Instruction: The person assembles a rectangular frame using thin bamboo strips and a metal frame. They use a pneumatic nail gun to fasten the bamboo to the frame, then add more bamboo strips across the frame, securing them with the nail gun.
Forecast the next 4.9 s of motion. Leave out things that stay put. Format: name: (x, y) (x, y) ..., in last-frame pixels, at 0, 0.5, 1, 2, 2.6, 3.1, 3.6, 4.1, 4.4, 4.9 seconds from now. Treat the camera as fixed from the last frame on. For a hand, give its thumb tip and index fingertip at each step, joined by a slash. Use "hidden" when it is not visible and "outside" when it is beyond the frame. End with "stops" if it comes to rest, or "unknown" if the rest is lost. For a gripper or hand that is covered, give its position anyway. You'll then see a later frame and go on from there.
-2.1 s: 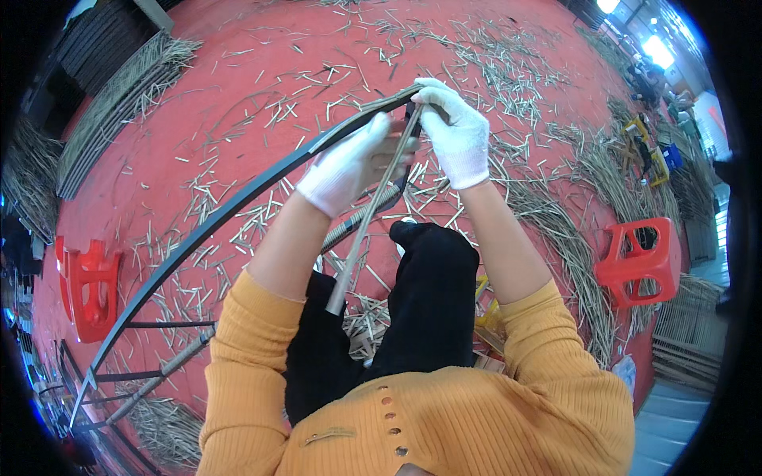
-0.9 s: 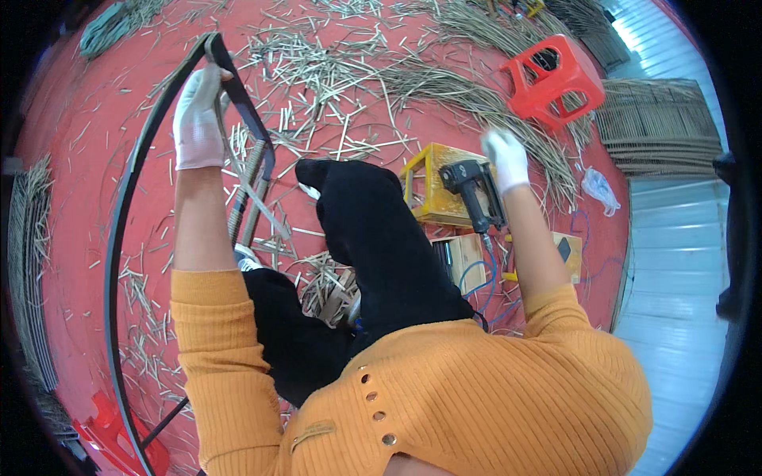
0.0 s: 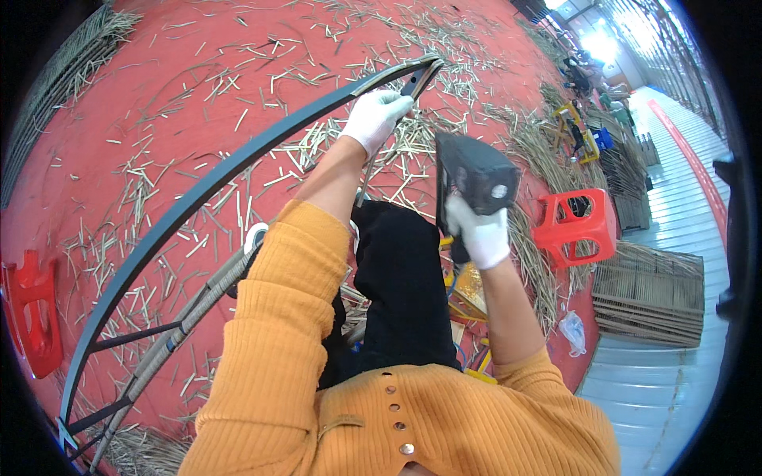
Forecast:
black metal frame: (190, 202) (216, 210) (216, 211) (237, 137) (278, 96) (238, 142) (231, 153) stops
black pneumatic nail gun: (473, 184) (397, 150) (389, 145) (483, 263) stops
metal scissors: hidden hidden hidden (393, 291) (383, 296) (448, 200) (417, 133) (407, 129) (410, 133) (420, 146)
bamboo strip bunch: (379, 149) hidden hidden hidden (356, 159) (380, 100) (377, 113) (373, 109) (374, 110) hidden
left hand: (411, 100)/(409, 115) (412, 101)/(417, 104) (409, 96)/(416, 101) (393, 94)/(385, 111) (384, 90)/(380, 109) (377, 106)/(377, 114) (356, 126)/(356, 141) (341, 124)/(343, 140) (336, 126)/(342, 139) (365, 157)/(351, 147)
right hand: (448, 202)/(450, 199) (386, 179)/(421, 137) (391, 163)/(416, 137) (468, 276)/(488, 260) (371, 309)/(376, 311) (451, 197)/(435, 181) (424, 150)/(420, 156) (414, 143)/(416, 155) (423, 149)/(421, 160) (427, 139)/(408, 162)

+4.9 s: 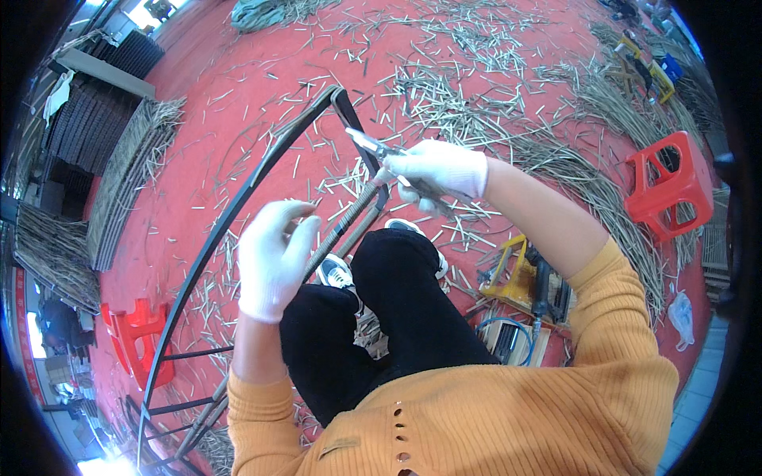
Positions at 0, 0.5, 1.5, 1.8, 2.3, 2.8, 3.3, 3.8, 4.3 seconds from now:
black metal frame: (212, 244) (212, 244) (212, 244) (212, 244) (164, 360) (144, 342) (175, 255) (147, 274) (166, 291)
metal scissors: (399, 167) (347, 172) hidden hidden hidden hidden hidden hidden hidden
short bamboo offcut: (269, 149) (218, 191) (145, 274) (207, 382) hidden hidden hidden hidden hidden
left hand: (308, 214)/(302, 206) (275, 118)/(271, 106) (139, 292)/(142, 286) (203, 394)/(201, 388) (141, 386)/(140, 369) (126, 354)/(117, 343) (158, 260)/(165, 261) (136, 291)/(139, 284) (143, 289)/(136, 282)
right hand: (385, 164)/(388, 189) (351, 138)/(326, 190) (449, 241)/(457, 227) (421, 81)/(406, 79) (417, 56)/(404, 70) (324, 135)/(325, 131) (387, 177)/(385, 181) (474, 261)/(477, 259) (452, 221)/(457, 212)

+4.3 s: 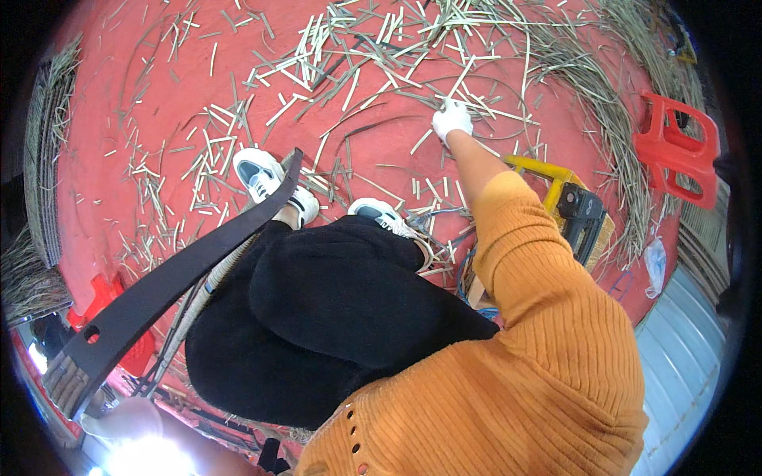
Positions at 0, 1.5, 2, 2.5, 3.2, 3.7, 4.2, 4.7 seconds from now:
black metal frame: (101, 369) (116, 384) (108, 372) (111, 376) (139, 460) (139, 460) (99, 361) (78, 300)
straight bamboo strip: hidden hidden hidden (409, 104) outside hidden hidden hidden
left hand: (86, 401)/(76, 395) (103, 372)/(119, 380) (97, 400)/(94, 395) (100, 400)/(99, 384) (184, 471)/(164, 459) (142, 435)/(134, 411) (70, 371)/(77, 343) (38, 341)/(26, 311)
right hand: (440, 114)/(445, 101) (403, 160)/(400, 165) (457, 117)/(458, 112) (435, 111)/(434, 105) outside (469, 271)/(473, 254) (541, 220)/(545, 212) (461, 149)/(462, 146)

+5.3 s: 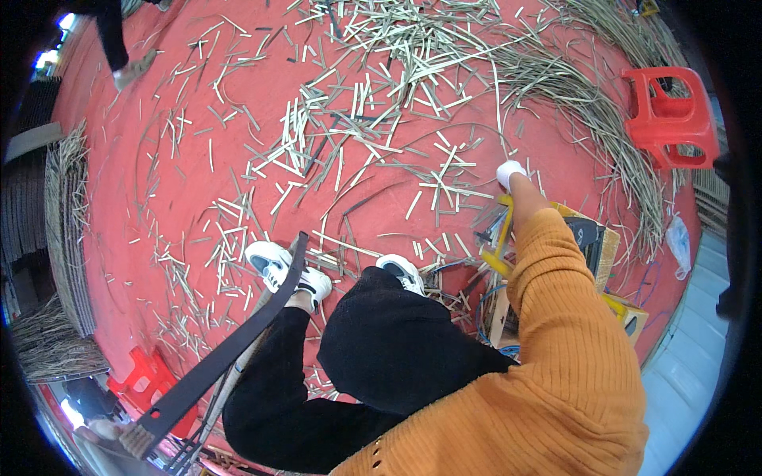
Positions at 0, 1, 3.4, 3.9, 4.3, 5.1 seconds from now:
black metal frame: (155, 422) (188, 450) (167, 468) (167, 468) (167, 468) (163, 464)
straight bamboo strip: hidden hidden (181, 463) (205, 450) (209, 458) (108, 431)
long curved bamboo strip: (498, 105) (483, 101) (214, 453) (216, 451) (212, 458) (82, 400)
left hand: (98, 433)/(76, 417) (119, 472)/(94, 451) (274, 469)/(273, 460) (293, 463)/(284, 433) (282, 467)/(287, 449) (140, 448)/(134, 416)
right hand: (502, 168)/(504, 166) (490, 169)/(489, 162) (315, 455)/(308, 437) (339, 464)/(326, 449) (347, 465)/(331, 444) (554, 270)/(574, 251)

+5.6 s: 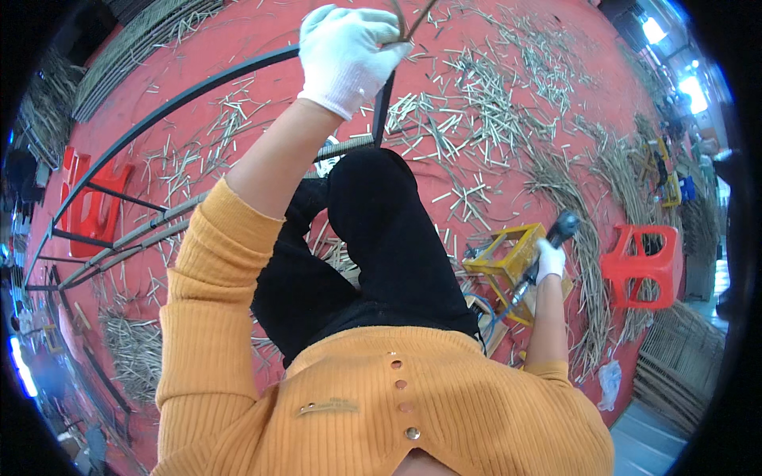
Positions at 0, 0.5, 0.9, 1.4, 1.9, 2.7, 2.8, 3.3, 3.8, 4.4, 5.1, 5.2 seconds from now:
black metal frame: (161, 113) (189, 73) (189, 71) (190, 73) (172, 83) (234, 263) (245, 269) (284, 254) (291, 247) (303, 240) stops
black pneumatic nail gun: (555, 240) (438, 129) (413, 119) (408, 121) (505, 157) (546, 283) stops
straight bamboo strip: (419, 18) (376, 2) (375, 3) (380, 7) outside (476, 214) (466, 220) (444, 215) (426, 211) (412, 210) (417, 203) (417, 201)
long curved bamboo strip: (396, 14) outside outside outside outside (308, 151) (304, 157) (347, 188) (392, 244) stops
left hand: (408, 45)/(393, 49) (376, 33)/(369, 23) (375, 37)/(369, 27) (379, 38)/(376, 27) (369, 23)/(361, 10) (379, 166)/(363, 167) (385, 181)/(368, 181) (394, 233)/(394, 221) (411, 189)/(409, 185) (415, 182)/(415, 179) stops
right hand: (537, 241)/(542, 239) (400, 151)/(416, 122) (377, 143)/(392, 114) (373, 148)/(393, 109) (489, 175)/(490, 168) (508, 239)/(522, 219) (476, 227)/(487, 196) (504, 158)/(497, 140) (424, 222)/(412, 219) (413, 213)/(402, 203) (418, 205)/(406, 200) (417, 203)/(406, 198)

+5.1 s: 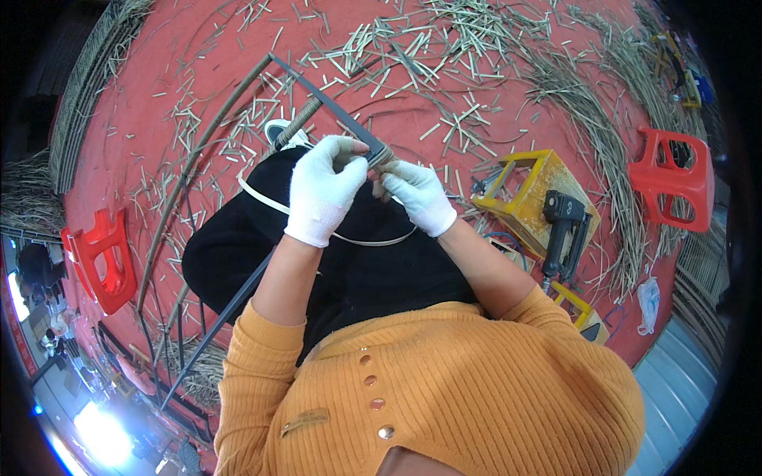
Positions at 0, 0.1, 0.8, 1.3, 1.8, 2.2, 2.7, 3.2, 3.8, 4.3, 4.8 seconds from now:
black metal frame: (250, 286) (250, 284) (247, 292) (242, 283) (239, 310) (243, 311) (249, 306) (251, 305) (259, 289) (269, 297) (266, 293)
straight bamboo strip: (379, 176) (378, 173) (372, 162) (354, 128) (367, 143) (320, 79) (359, 65) (338, 88) (328, 94) (360, 102) (371, 129)
long curved bamboo strip: (351, 242) (353, 240) (360, 249) (347, 276) (350, 283) (354, 281) (353, 292) (350, 296) (343, 299) (349, 299) (370, 290)
left hand: (360, 160)/(361, 151) (359, 160)/(361, 150) (358, 149)/(361, 148) (316, 98)/(315, 97) (372, 167)/(376, 146) (390, 154)/(387, 150) (401, 145)/(393, 149) (397, 149)/(393, 153) (393, 159)/(394, 157) (394, 176)/(377, 166) (406, 180)/(390, 181)
right hand: (383, 176)/(369, 171) (381, 173)/(367, 169) (389, 180)/(381, 189) (403, 178)/(410, 152) (400, 169)/(390, 138) (396, 170)/(389, 141) (405, 177)/(405, 148) (410, 176)/(415, 156) (402, 190)/(409, 182) (406, 164)/(402, 153) (386, 129)/(394, 156)

